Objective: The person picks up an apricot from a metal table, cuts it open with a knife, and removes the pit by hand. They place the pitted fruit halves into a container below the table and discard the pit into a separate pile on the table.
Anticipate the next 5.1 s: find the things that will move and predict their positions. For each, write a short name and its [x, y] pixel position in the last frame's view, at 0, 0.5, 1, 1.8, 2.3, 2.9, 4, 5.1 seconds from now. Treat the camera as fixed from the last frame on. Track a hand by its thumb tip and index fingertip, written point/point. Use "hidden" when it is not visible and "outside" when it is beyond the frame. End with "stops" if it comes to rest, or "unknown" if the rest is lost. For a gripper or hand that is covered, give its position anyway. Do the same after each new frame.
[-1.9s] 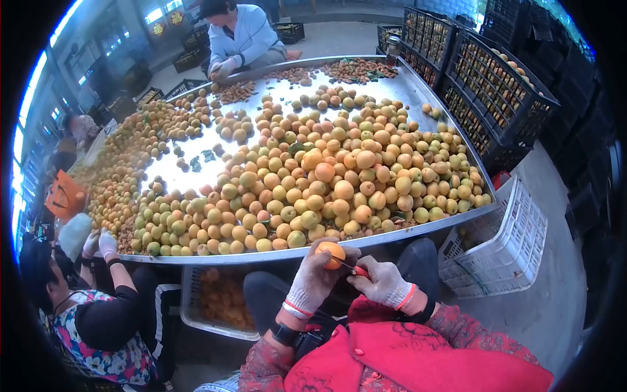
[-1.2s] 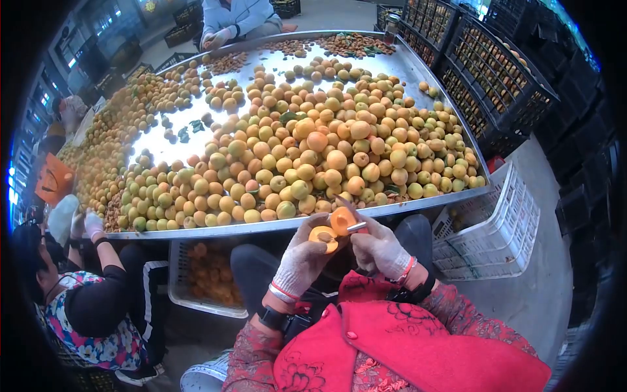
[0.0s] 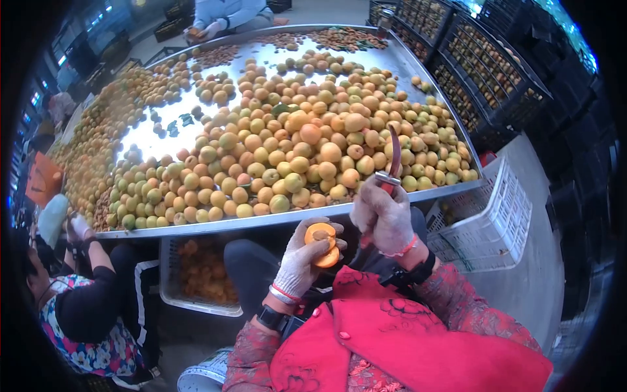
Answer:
red-handled curved knife: [388, 178] [394, 192] [402, 183] [403, 197] [393, 190] [369, 205] [369, 209] [345, 234]
orange apricot: [322, 244] [343, 248] [356, 251] [367, 245] hidden hidden hidden hidden
large orange-red apricot: [311, 133] [311, 133] [311, 133] [311, 133] [311, 133] [313, 132] [311, 130] [320, 235]
left hand: [328, 243]/[328, 223] [352, 246]/[348, 223] [361, 250]/[359, 227] [365, 254]/[369, 232] [250, 239]/[243, 233] [317, 135]/[311, 116] [317, 132]/[306, 117] [327, 245]/[325, 216]
right hand: [368, 186]/[365, 198] [366, 190]/[367, 191] [389, 178]/[381, 194] [402, 185]/[396, 202] [376, 192]/[373, 196] [362, 213]/[366, 210] [363, 217]/[359, 213] [339, 244]/[347, 245]

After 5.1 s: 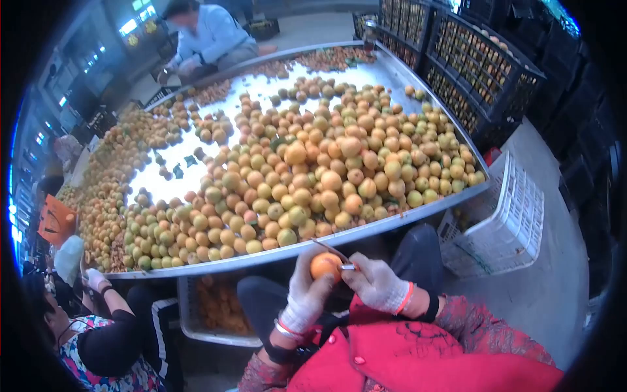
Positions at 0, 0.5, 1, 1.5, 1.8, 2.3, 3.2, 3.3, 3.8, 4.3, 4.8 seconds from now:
red-handled curved knife: [347, 265] [340, 259] [363, 243] [351, 258] [351, 259] [349, 259] stops
large orange-red apricot: [325, 267] [322, 267] [315, 239] [314, 238] [311, 240] [312, 245] [324, 242] [327, 241] [329, 240] [326, 239] [323, 244]
left hand: [330, 278]/[326, 249] [330, 273]/[323, 251] [293, 239]/[315, 219] [300, 245]/[311, 217] [304, 247]/[308, 219] [313, 248]/[314, 223] [328, 239]/[326, 218] [323, 236]/[334, 222] [325, 236]/[333, 221] [307, 234]/[328, 224] [309, 238]/[330, 226]
right hand: [342, 276]/[350, 275] [334, 269]/[335, 271] [357, 252]/[356, 258] [344, 271]/[354, 265] [343, 272]/[353, 266] [342, 273]/[348, 271] [341, 265]/[343, 258] stops

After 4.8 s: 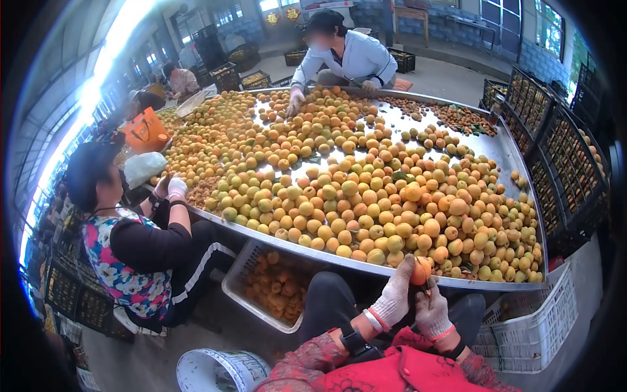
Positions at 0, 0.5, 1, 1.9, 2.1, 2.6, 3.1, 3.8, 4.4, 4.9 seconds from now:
red-handled curved knife: [427, 289] [425, 291] [426, 293] [424, 297] [428, 300] [432, 299] [437, 304] [436, 304] [445, 292] [453, 280]
large orange-red apricot: [418, 270] [418, 272] [418, 275] [426, 280] [429, 282] [425, 281] [429, 289] [428, 291] [405, 287] [395, 298]
left hand: [411, 262]/[426, 260] [412, 260]/[424, 262] [414, 263]/[427, 268] [427, 276]/[433, 268] [432, 279]/[435, 266] [420, 270]/[429, 272] [432, 291]/[433, 277] [425, 303]/[429, 278] [397, 279]/[407, 272] [401, 292]/[406, 282]
right hand: [417, 293]/[421, 289] [415, 296]/[418, 286] [418, 300]/[421, 301] [417, 307]/[417, 308] [420, 308]/[429, 299] [425, 305]/[435, 298] [431, 307]/[446, 278] [424, 305]/[437, 275] [407, 305]/[412, 278] [435, 278]/[434, 267]

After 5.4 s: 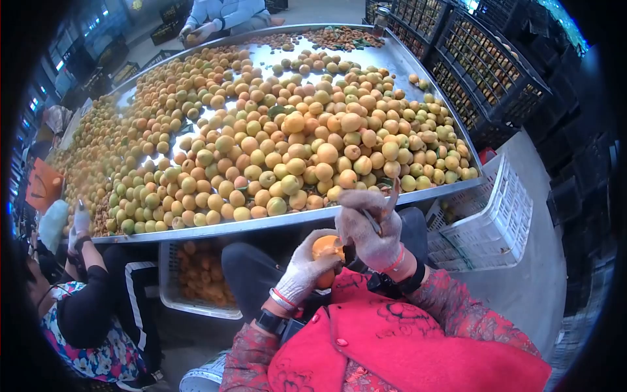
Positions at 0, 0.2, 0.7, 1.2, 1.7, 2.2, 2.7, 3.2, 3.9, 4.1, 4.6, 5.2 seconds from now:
red-handled curved knife: [375, 220] [387, 213] [398, 205] [409, 201] [371, 212] [351, 175] [355, 189] [407, 153] [324, 158] [302, 161] [311, 178] [301, 166]
large orange-red apricot: [327, 257] [334, 254] [355, 250] [351, 250] [315, 248] hidden hidden hidden hidden hidden hidden hidden
small orange apricot: hidden hidden hidden [363, 187] [363, 187] [348, 195] [332, 204] [325, 168] [292, 162] [292, 169] [297, 176] [311, 185]
left hand: [341, 258]/[338, 238] [347, 256]/[343, 237] [369, 262]/[361, 240] [358, 248]/[362, 246] [323, 255]/[320, 241] [231, 237]/[222, 225] [337, 218]/[336, 190] [327, 158]/[332, 155] [273, 147]/[296, 148] [272, 151]/[292, 151] [279, 159]/[298, 162] [299, 174]/[299, 163]
right hand: [345, 219]/[348, 198] [355, 213]/[356, 199] [387, 189]/[393, 206] [391, 191]/[390, 196] [357, 219]/[364, 209] [343, 189]/[357, 178] [340, 199]/[343, 208] [394, 153]/[384, 157] [315, 163]/[315, 169] [294, 168]/[299, 170] [302, 184]/[302, 183] [307, 161]/[301, 187]

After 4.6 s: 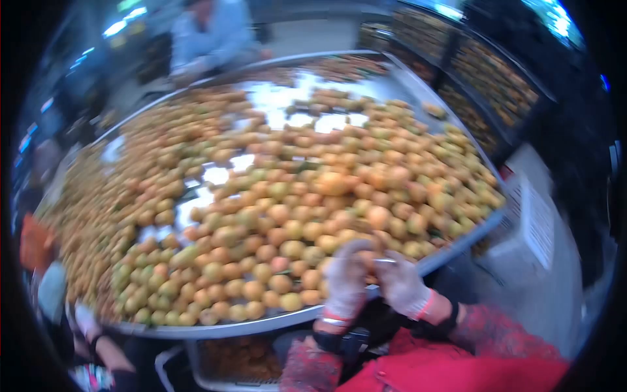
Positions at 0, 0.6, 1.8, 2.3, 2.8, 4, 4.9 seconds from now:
red-handled curved knife: [382, 259] [372, 249] [384, 262] [382, 263] [381, 259] [377, 262] [373, 267]
small orange apricot: [365, 260] [370, 259] [358, 244] [365, 247] [365, 246] [357, 246] [356, 250]
left hand: [361, 256]/[370, 246] [365, 256]/[362, 241] [358, 243]/[358, 228] [366, 245]/[367, 231] [362, 242]/[370, 232] [352, 243]/[369, 236] [363, 247]/[365, 238]
right hand: [374, 269]/[371, 265] [379, 243]/[375, 274] [376, 276]/[385, 269] [374, 274]/[382, 266] [372, 272]/[379, 264] [368, 272]/[377, 263] [369, 274]/[371, 273]

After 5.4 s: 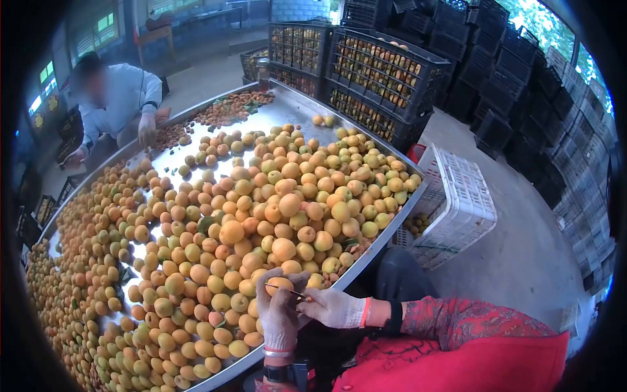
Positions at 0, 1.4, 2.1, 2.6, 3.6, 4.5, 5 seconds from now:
red-handled curved knife: [300, 296] [310, 295] [310, 288] [322, 256] [338, 235] [342, 236] [347, 232]
small orange apricot: [279, 288] [287, 286] [294, 282] [295, 282] [313, 292] [327, 298] [318, 294]
left hand: [290, 291]/[283, 273] [286, 288]/[285, 270] [301, 289]/[291, 269] [295, 289]/[293, 274] [319, 290]/[310, 278] [341, 300]/[327, 280] [309, 286]/[316, 275]
right hand: [299, 309]/[305, 306] [311, 302]/[299, 275] [309, 300]/[294, 272] [306, 268]/[306, 263] [310, 240]/[312, 221] [325, 235]/[335, 247] [338, 221]/[335, 233]

